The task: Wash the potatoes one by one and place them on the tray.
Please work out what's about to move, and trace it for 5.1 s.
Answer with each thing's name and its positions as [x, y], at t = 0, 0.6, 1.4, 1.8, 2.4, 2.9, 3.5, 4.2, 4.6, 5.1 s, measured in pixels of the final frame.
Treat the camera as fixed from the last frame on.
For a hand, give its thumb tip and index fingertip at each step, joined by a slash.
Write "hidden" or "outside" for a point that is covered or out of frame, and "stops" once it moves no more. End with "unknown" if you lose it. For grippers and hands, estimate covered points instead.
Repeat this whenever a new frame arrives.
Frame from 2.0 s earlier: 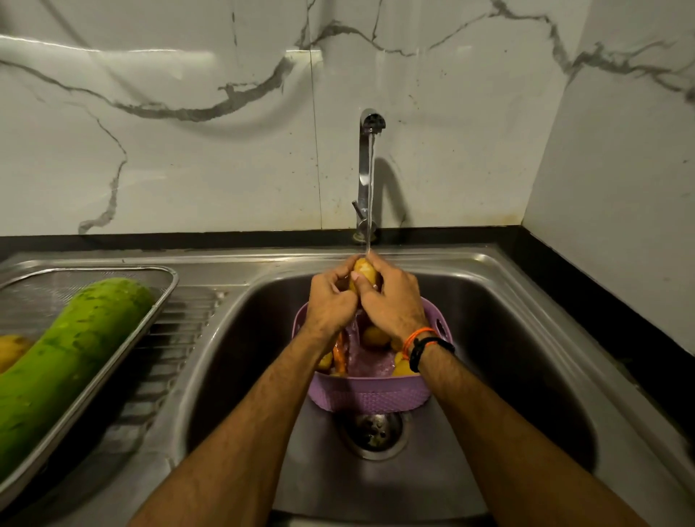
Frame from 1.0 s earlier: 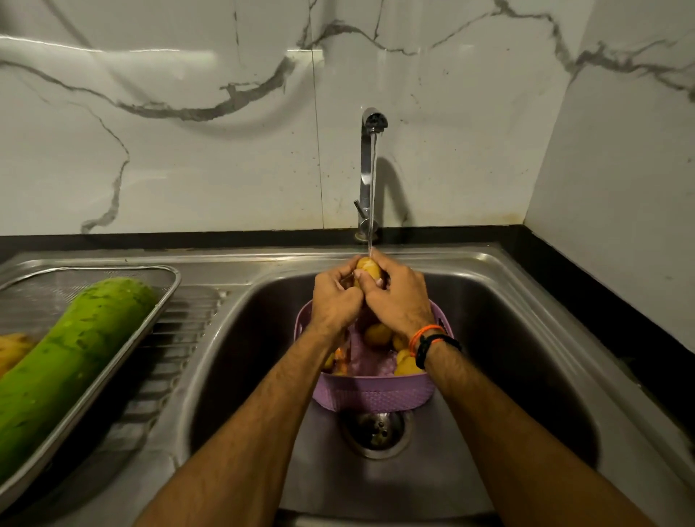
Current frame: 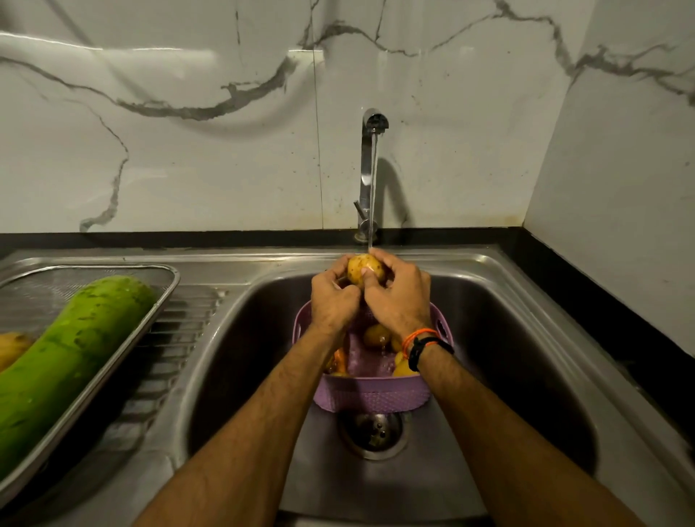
small round yellow potato: [365, 269] [359, 268] [360, 271] [361, 277] [365, 272] [372, 269] [372, 273] [378, 281] [368, 279] [365, 284]
left hand: [361, 286]/[353, 257] [359, 284]/[345, 257] [342, 271]/[348, 271] [369, 288]/[371, 262] [362, 285]/[369, 265] [367, 292]/[377, 261] [384, 293]/[363, 252] [388, 299]/[377, 258] [343, 258]/[372, 266] [327, 257]/[363, 268]
right hand: [363, 272]/[371, 246] [359, 272]/[370, 245] [378, 263]/[376, 250] [360, 240]/[360, 248] [347, 240]/[359, 246] [369, 263]/[377, 249] [372, 271]/[364, 264] [379, 270]/[370, 263] [398, 259]/[372, 265] [405, 257]/[376, 269]

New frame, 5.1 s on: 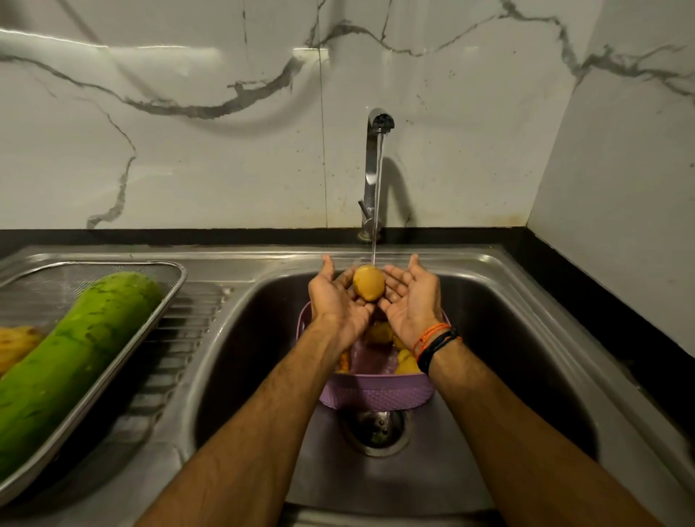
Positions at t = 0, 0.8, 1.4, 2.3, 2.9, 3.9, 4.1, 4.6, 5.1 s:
small round yellow potato: [369, 283] [326, 276] [284, 269] [128, 280] hidden outside stops
small oval yellow potato: [323, 353] [323, 353] [323, 353] [323, 353] [323, 353] [323, 353] [328, 346] [340, 328] [352, 311]
left hand: [331, 255]/[367, 266] [305, 343]/[299, 337] [285, 281]/[291, 273] [110, 300]/[107, 294] [39, 340]/[24, 335] [316, 341]/[305, 313] [332, 349]/[326, 321] [345, 355]/[340, 333] [366, 320]/[337, 305]
right hand: [409, 256]/[380, 268] [328, 346]/[319, 346] [321, 377]/[324, 358] [167, 313]/[168, 295] [62, 341]/[92, 303] [366, 340]/[368, 322] [373, 347]/[374, 342] [367, 356]/[367, 344] [370, 342]/[376, 328]

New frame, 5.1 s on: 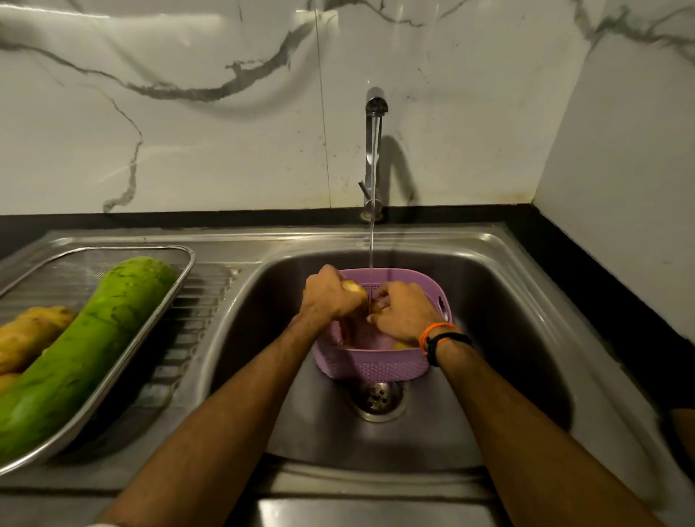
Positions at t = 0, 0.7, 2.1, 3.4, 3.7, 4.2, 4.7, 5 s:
small oval yellow potato: [353, 290] [369, 271] [371, 260] [364, 254] [368, 256] [371, 261] [366, 259] [362, 255]
left hand: [365, 299]/[339, 284] [368, 270]/[380, 265] [361, 257]/[375, 257] [367, 252]/[368, 244] [372, 255]/[373, 247] [371, 271]/[359, 240] [355, 265]/[357, 248] [354, 258]/[358, 246]
right hand: [370, 320]/[376, 307] [354, 297]/[376, 252] [352, 255]/[373, 236] [350, 255]/[365, 241] [355, 253]/[371, 237] [360, 266]/[375, 246] [367, 257]/[376, 237] [359, 277]/[370, 231]

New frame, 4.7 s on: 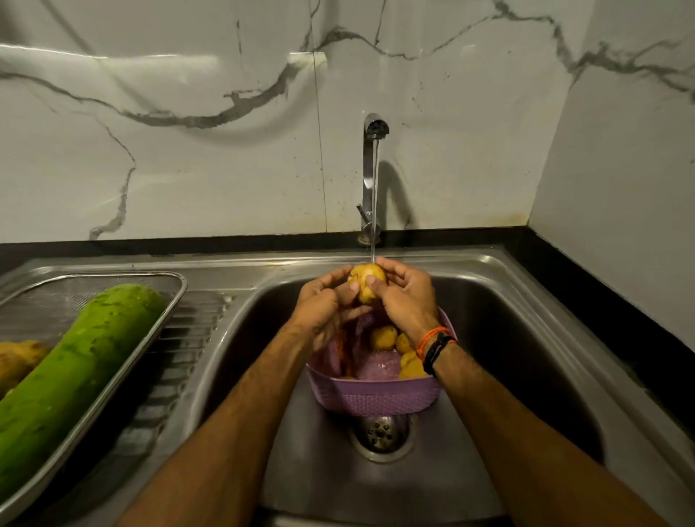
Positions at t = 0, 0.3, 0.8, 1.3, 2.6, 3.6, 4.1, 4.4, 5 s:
left hand: [356, 289]/[357, 272] [354, 282]/[358, 270] [358, 288]/[365, 276] [357, 290]/[363, 273] [360, 278]/[362, 267] [362, 279]/[369, 274] stops
right hand: [368, 280]/[376, 259] [360, 302]/[370, 254] [364, 303]/[372, 257] [365, 307]/[372, 257] [366, 297]/[374, 253] stops

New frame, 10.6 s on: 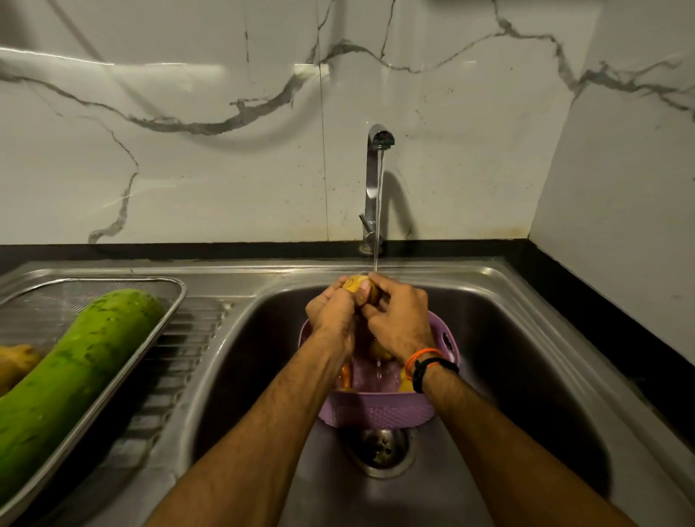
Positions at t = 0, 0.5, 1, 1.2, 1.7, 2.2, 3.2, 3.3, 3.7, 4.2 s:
small oval yellow potato: [361, 288] [363, 286] [367, 287] [371, 288] [376, 293] [366, 282] [364, 285] [356, 286] [361, 286] [368, 288]
left hand: [371, 290]/[357, 276] [375, 289]/[362, 276] [372, 286]/[364, 275] [349, 289]/[359, 274] [360, 289]/[361, 286] [360, 288]/[369, 285] [364, 291]/[363, 276] [362, 289]/[358, 276] [368, 290]/[370, 283] [373, 296]/[371, 277]
right hand: [370, 310]/[367, 280] [368, 305]/[373, 267] [366, 304]/[371, 273] [364, 297]/[381, 276] [374, 286]/[377, 287] [357, 271]/[369, 263] [351, 281]/[372, 261] [344, 287]/[362, 268] [347, 286]/[368, 267] [354, 291]/[372, 266]

